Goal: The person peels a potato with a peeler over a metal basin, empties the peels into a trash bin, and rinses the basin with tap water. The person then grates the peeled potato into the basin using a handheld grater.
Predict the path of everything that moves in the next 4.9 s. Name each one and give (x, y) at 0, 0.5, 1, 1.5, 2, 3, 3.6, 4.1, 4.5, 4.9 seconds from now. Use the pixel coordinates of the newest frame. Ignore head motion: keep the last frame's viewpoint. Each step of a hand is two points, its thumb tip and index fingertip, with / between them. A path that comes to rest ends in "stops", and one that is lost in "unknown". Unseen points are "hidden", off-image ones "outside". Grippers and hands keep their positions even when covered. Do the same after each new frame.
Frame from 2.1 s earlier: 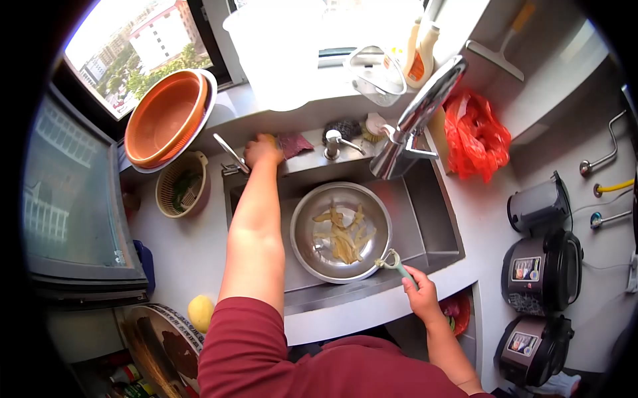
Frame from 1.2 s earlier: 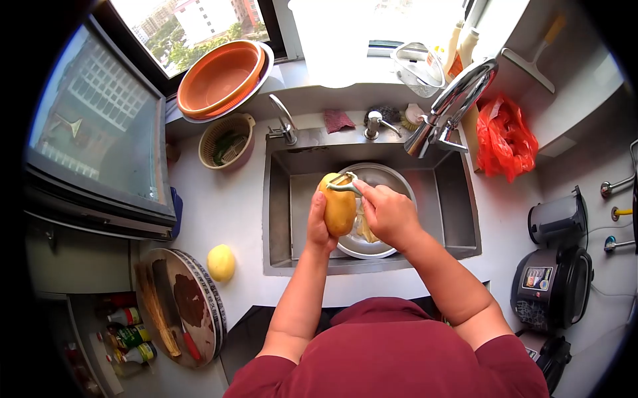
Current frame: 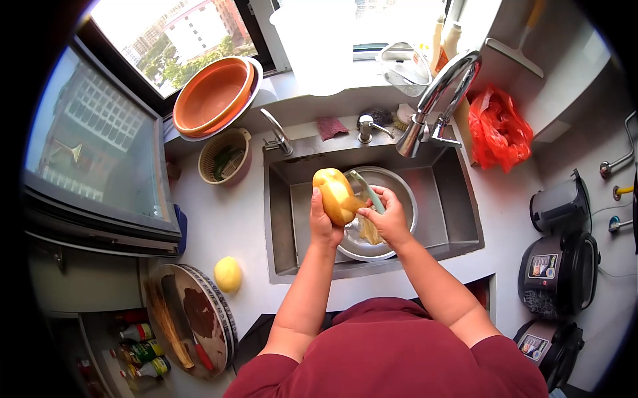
large oblong potato: (335, 196) (336, 209) (335, 218) (334, 213) (323, 196) (336, 195) (336, 186) (350, 201) (346, 192) (343, 184)
pale green peeler: (368, 191) (347, 187) (356, 195) (355, 194) (351, 199) (358, 187) (377, 190) (365, 184) (376, 202) (395, 196)
left hand: (313, 190)/(331, 181) (318, 190)/(342, 189) (320, 195)/(345, 200) (317, 192)/(339, 192) (299, 189)/(319, 180) (319, 190)/(334, 181) (315, 180)/(331, 172) (337, 188)/(344, 183) (328, 183)/(340, 178) (320, 181)/(335, 172)
right hand: (359, 210)/(369, 190) (364, 191)/(355, 180) (376, 198)/(361, 189) (373, 200)/(363, 187) (364, 210)/(361, 198) (371, 198)/(366, 183) (389, 200)/(385, 186) (382, 193)/(374, 179) (389, 213)/(383, 200) (395, 208)/(398, 199)

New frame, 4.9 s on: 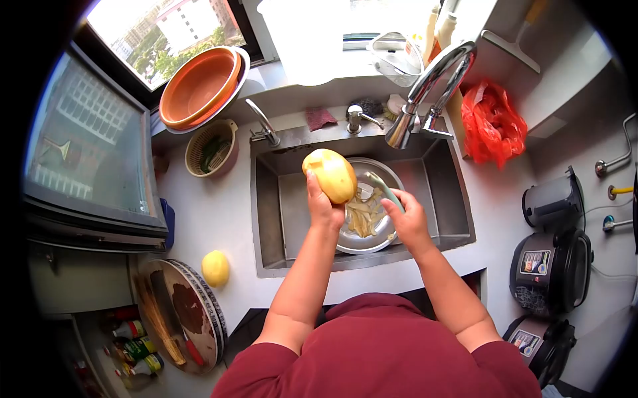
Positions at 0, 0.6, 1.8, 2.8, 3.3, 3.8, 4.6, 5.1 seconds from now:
large oblong potato: (330, 176) (329, 201) (328, 184) (341, 217) (352, 220) (352, 202) (323, 188) (324, 192)
pale green peeler: (384, 189) (364, 174) (385, 193) (350, 189) (369, 208) (374, 206) (354, 190) (361, 186)
left hand: (306, 172)/(322, 164) (313, 189)/(324, 183) (303, 180)/(324, 171) (325, 197)/(345, 195) (337, 199)/(356, 199) (325, 193)/(350, 186) (298, 180)/(321, 173) (297, 183)/(326, 175)
right hand: (383, 201)/(386, 191) (373, 185)/(368, 171) (380, 201)/(381, 191) (367, 190)/(360, 181) (385, 215)/(379, 204) (384, 220)/(382, 206) (369, 201)/(363, 185) (373, 197)/(369, 183)

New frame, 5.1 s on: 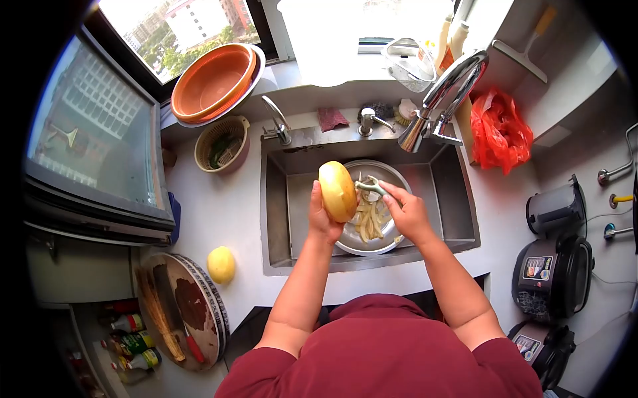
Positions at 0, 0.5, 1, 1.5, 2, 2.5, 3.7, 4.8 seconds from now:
large oblong potato: (337, 191) (347, 200) (343, 190) (350, 189) (348, 203) (349, 205) (355, 200) (350, 206)
pale green peeler: (374, 187) (357, 175) (363, 203) (391, 193) (385, 178) (364, 180) (378, 193) (367, 186)
left hand: (312, 181)/(339, 175) (339, 190)/(351, 178) (324, 181)/(342, 176) (329, 179)/(350, 176) (335, 193)/(349, 185) (340, 195)/(352, 183) (349, 197)/(352, 184) (341, 194)/(352, 185)
right hand: (386, 198)/(382, 184) (371, 184)/(365, 170) (377, 217)/(374, 200) (387, 205)/(393, 196) (389, 186)/(392, 181) (382, 185)/(375, 175) (370, 212)/(377, 199) (382, 195)/(374, 181)

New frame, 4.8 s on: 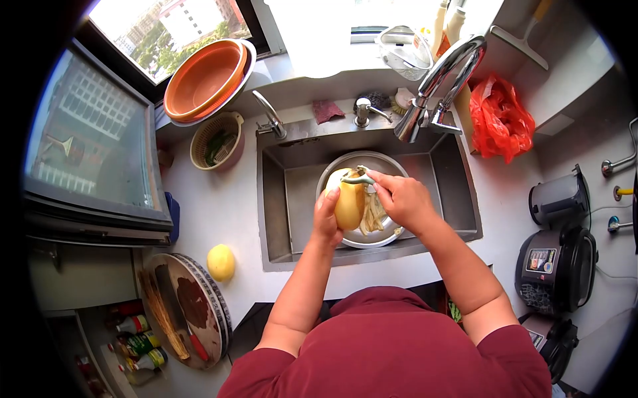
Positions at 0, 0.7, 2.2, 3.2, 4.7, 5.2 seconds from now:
large oblong potato: (346, 200) (341, 182) (345, 180) (351, 193) (346, 192) (332, 175)
pale green peeler: (362, 179) (395, 201) (383, 216) (372, 168) (377, 171) (363, 189)
left hand: (335, 188)/(348, 178) (319, 172)/(337, 167) (328, 170)/(342, 166) (351, 184)/(344, 173) (335, 181)/(345, 175) (325, 168)/(322, 159)
right hand: (378, 188)/(369, 174) (395, 212)/(398, 197) (392, 223)/(391, 213) (389, 173)/(381, 162) (385, 180)/(383, 168) (376, 201)/(369, 186)

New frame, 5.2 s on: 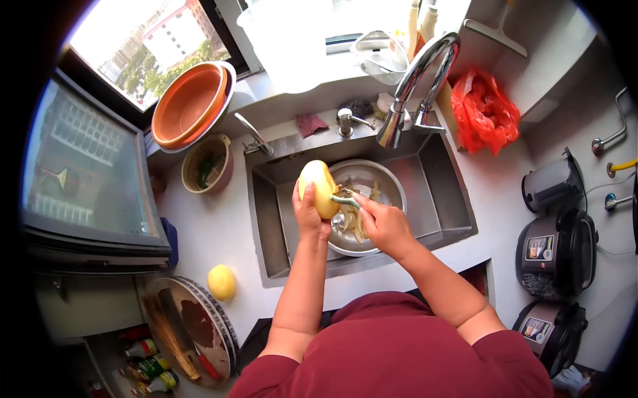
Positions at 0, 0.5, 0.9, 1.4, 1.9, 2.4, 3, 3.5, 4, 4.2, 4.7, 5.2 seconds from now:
large oblong potato: (319, 189) (318, 184) (332, 209) (338, 226) (322, 216) (327, 217) (334, 211) (306, 183) (342, 199) (340, 200) (338, 204) (308, 182)
pale green peeler: (349, 200) (374, 214) (369, 207) (365, 209) (374, 170) (370, 179) (348, 198) (372, 204) (360, 190) (362, 192) (348, 186) (367, 207)
left hand: (311, 183)/(308, 174) (301, 179)/(313, 173) (322, 196)/(333, 196) (328, 210)/(345, 212) (307, 205)/(328, 200) (307, 209)/(332, 203) (317, 202)/(333, 194) (283, 181)/(308, 169) (324, 198)/(346, 185) (327, 199)/(343, 185) (328, 201)/(337, 180) (288, 179)/(312, 168)
right hand: (363, 211)/(355, 196) (384, 222)/(381, 212) (386, 214)/(375, 201) (384, 204)/(366, 204) (364, 182)/(367, 187) (367, 191)/(368, 187) (363, 209)/(354, 191) (374, 214)/(374, 199) (351, 208)/(358, 179) (357, 209)/(360, 181) (367, 202)/(357, 181) (380, 224)/(374, 201)

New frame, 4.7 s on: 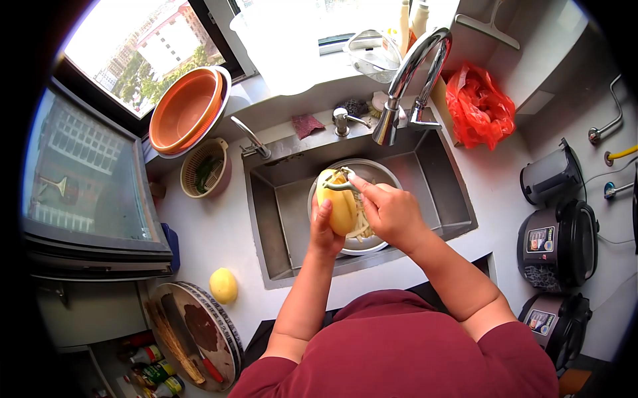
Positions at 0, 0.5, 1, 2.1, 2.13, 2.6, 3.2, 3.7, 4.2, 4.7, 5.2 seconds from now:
large oblong potato: (336, 202) (306, 182) (330, 195) (309, 197) (308, 197) (306, 199) (287, 191) (303, 198) (285, 190) (344, 227) (346, 199)
pale green peeler: (345, 184) (365, 205) (365, 189) (351, 203) (351, 203) (341, 201) (365, 197) (332, 195) (365, 191) (361, 180) (369, 168)
left hand: (326, 199)/(335, 178) (286, 179)/(309, 168) (307, 190)/(329, 177) (292, 185)/(300, 181) (292, 185)/(299, 181) (286, 185)/(296, 183) (261, 183)/(279, 177) (279, 187)/(293, 184) (258, 183)/(280, 174) (336, 204)/(354, 207) (361, 239)/(326, 175)
right hand: (364, 199)/(354, 179) (378, 221)/(372, 199) (354, 210)/(364, 177) (369, 216)/(358, 200) (368, 216)/(358, 199) (365, 213)/(349, 196) (373, 203)/(366, 194) (356, 206)/(339, 188) (377, 202)/(368, 191) (366, 204)/(354, 187) (371, 186)/(364, 182)

